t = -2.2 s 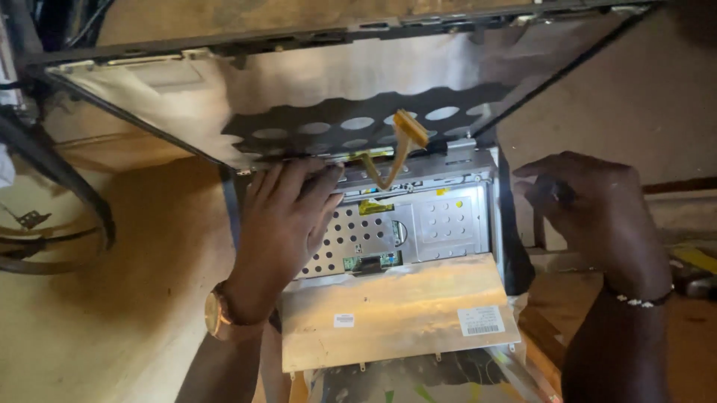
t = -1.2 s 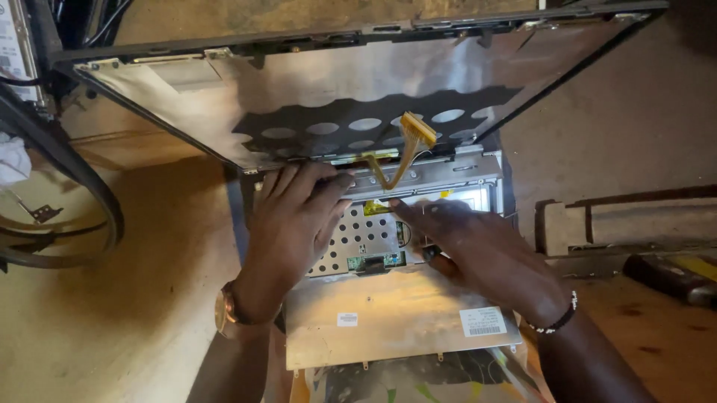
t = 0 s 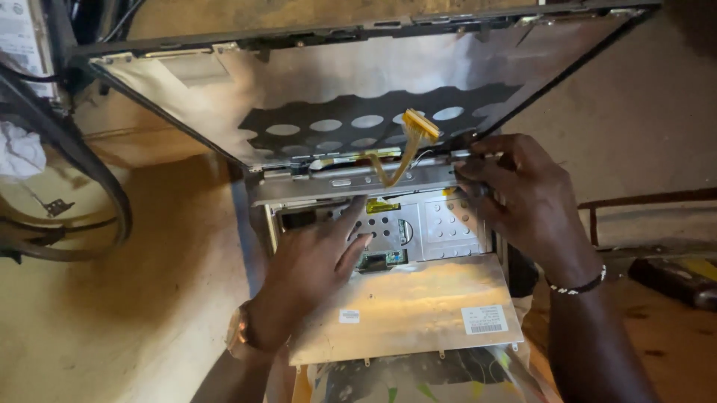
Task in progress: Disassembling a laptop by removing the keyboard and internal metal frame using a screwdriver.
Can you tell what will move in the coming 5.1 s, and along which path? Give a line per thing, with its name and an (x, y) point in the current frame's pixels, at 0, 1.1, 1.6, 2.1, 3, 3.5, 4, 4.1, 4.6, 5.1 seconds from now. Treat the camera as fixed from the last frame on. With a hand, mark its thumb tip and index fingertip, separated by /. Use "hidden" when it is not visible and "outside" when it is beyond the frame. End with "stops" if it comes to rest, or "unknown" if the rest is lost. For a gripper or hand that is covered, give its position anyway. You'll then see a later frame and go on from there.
yellow tape piece: (382, 206) (385, 206) (389, 212) (383, 224) (388, 213) stops
thin black and white wires: (398, 196) (393, 196) (397, 198) (390, 200) (389, 196) (402, 198) (406, 194) (404, 194) (409, 203) (413, 202)
left hand: (366, 241)/(363, 195) (373, 231)/(374, 201) (374, 221)/(371, 224) (371, 235)/(377, 235) (374, 231)/(374, 192) (384, 197)/(379, 189) (396, 205)/(385, 194) (402, 208)/(383, 193) (374, 216)/(367, 195) (354, 212)/(366, 188)
right hand: (467, 187)/(466, 167) (471, 193)/(466, 168) (461, 204)/(472, 170) (418, 233)/(405, 212) (411, 235)/(396, 222) (423, 252)/(405, 232) (491, 182)/(480, 160) (488, 181)/(478, 164) (485, 189)/(481, 167) (495, 194)/(489, 169)

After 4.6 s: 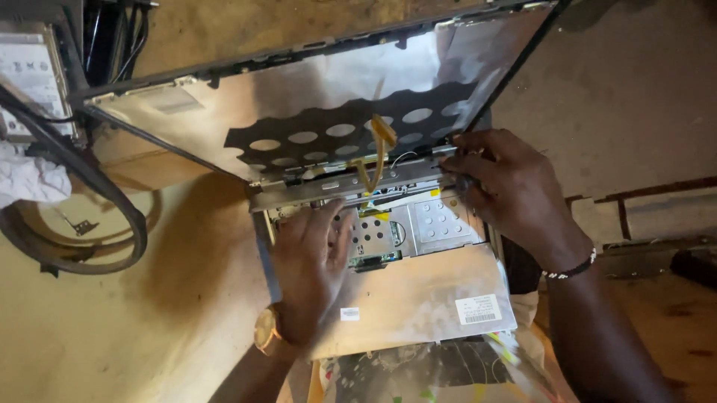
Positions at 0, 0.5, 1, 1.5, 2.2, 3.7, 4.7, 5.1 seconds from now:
green and black screwdriver: hidden hidden (416, 273) (393, 236) (395, 254) (448, 240) (438, 220) (432, 223)
silver button cover strip: (358, 182) (360, 182) (365, 180) (361, 180) (370, 188) (376, 188) (373, 178) (367, 179)
thin black and white wires: (387, 199) (390, 198) (397, 198) (389, 195) (387, 203) (415, 193) (404, 190) (399, 191)
left hand: (352, 213)/(342, 193) (336, 211)/(344, 188) (339, 208)/(349, 187) (342, 208)/(355, 190) (362, 204)/(369, 184) (364, 201)/(368, 183) (355, 192)/(373, 172) (352, 193)/(371, 171)
right hand: (459, 180)/(450, 159) (468, 184)/(456, 160) (423, 273)/(394, 201) (394, 218)/(396, 218) (394, 241)/(383, 226) (454, 250)/(449, 231) (440, 214)/(445, 207) (438, 198)/(440, 206)

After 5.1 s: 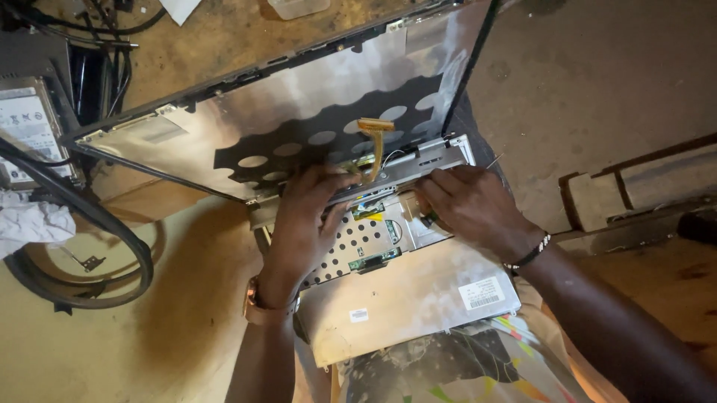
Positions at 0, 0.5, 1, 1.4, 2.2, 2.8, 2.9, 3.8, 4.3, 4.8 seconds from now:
green and black screwdriver: (428, 219) (419, 230) (390, 238) (393, 243) (399, 254) (399, 234) (395, 235) (393, 238) (460, 220) (428, 234)
thin black and white wires: (392, 193) (391, 195) (376, 196) (375, 199) (390, 215) (379, 217) (374, 214) (370, 207) (390, 200) (388, 202)
left hand: (345, 200)/(360, 176) (342, 198)/(357, 176) (340, 201)/(343, 173) (335, 207)/(339, 184) (341, 223)/(338, 193) (341, 219)/(341, 186) (337, 220)/(338, 189) (357, 204)/(351, 200) (363, 202)/(363, 197) (357, 201)/(358, 196)
right hand: (430, 195)/(434, 201) (406, 212)/(408, 209) (382, 217)/(389, 217) (385, 221)/(380, 218) (409, 255)/(381, 215) (390, 245)/(361, 204) (390, 247)/(356, 204) (393, 257)/(363, 203) (449, 235)/(409, 193) (417, 232)/(397, 212)

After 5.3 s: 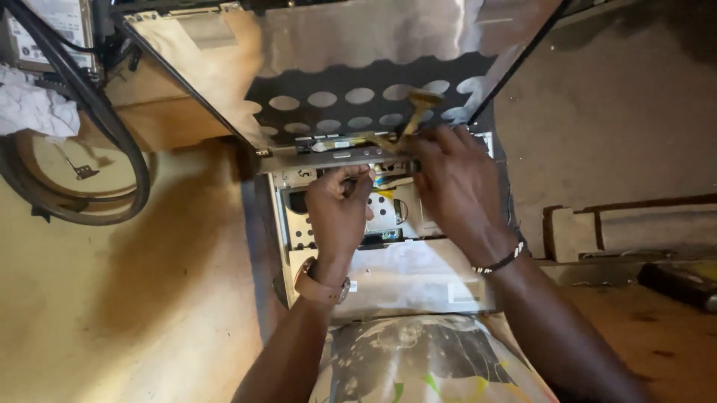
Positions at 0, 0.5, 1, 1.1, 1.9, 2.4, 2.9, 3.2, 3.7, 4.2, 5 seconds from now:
green and black screwdriver: (423, 212) (414, 209) (405, 207) (403, 208) (414, 215) (426, 229) (414, 222) (423, 210) (409, 236) (405, 237) (409, 185)
orange display cable: (414, 118) (424, 132) (419, 128) (418, 128) (411, 122) stops
yellow tape piece: (384, 193) (384, 193) (384, 193) (384, 193) (384, 193) (384, 193) (384, 193) (378, 188) (369, 197) (372, 201) (376, 188)
right hand: (419, 170)/(407, 154) (434, 160)/(406, 158) (407, 203)/(403, 192) (402, 194)/(399, 190) (412, 213)/(404, 194) (420, 243)/(390, 180) (407, 238)/(386, 177) (416, 224)/(390, 178) (409, 243)/(377, 206) (404, 246)/(373, 213) (402, 188)/(397, 174)

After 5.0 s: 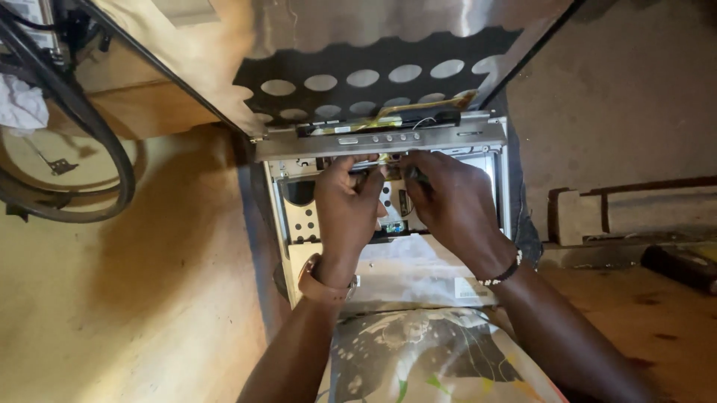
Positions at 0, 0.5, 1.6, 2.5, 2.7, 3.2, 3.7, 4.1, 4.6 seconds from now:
green and black screwdriver: (416, 176) (425, 209) (420, 205) (441, 184) (412, 187) (413, 191) (417, 186) (420, 183) (389, 189)
thin black and white wires: (389, 163) (392, 163) (386, 163) (387, 163) (384, 160) (382, 163) (380, 162) (382, 161) (374, 163)
left hand: (379, 170)/(377, 154) (372, 176)/(378, 157) (368, 188)/(369, 162) (365, 179)/(373, 157) (366, 181)/(374, 156) (362, 184)/(369, 159) (363, 185)/(369, 159) (367, 194)/(370, 162) (360, 182)/(368, 156)
right hand: (408, 179)/(403, 163) (425, 225)/(397, 177) (409, 217)/(397, 178) (427, 193)/(406, 168) (410, 188)/(394, 165) (401, 193)/(392, 170) (370, 227)/(370, 223) (407, 182)/(398, 169) (395, 189)/(382, 180)

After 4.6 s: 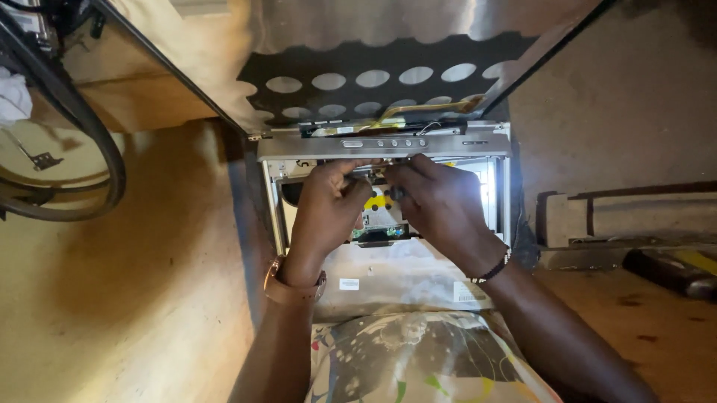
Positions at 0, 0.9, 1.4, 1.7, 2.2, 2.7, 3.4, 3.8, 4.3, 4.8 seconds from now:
green and black screwdriver: (395, 193) (487, 168) (455, 177) (453, 177) (437, 161) (433, 167) (415, 154) (414, 162) (432, 166) (445, 150)
right hand: (402, 192)/(389, 183) (466, 158)/(458, 171) (432, 179)/(429, 169) (431, 180)/(429, 172) (424, 159)/(419, 174) (420, 166)/(414, 172) (401, 159)/(396, 152) (401, 171)/(393, 159) (418, 171)/(409, 154) (428, 162)/(422, 152)

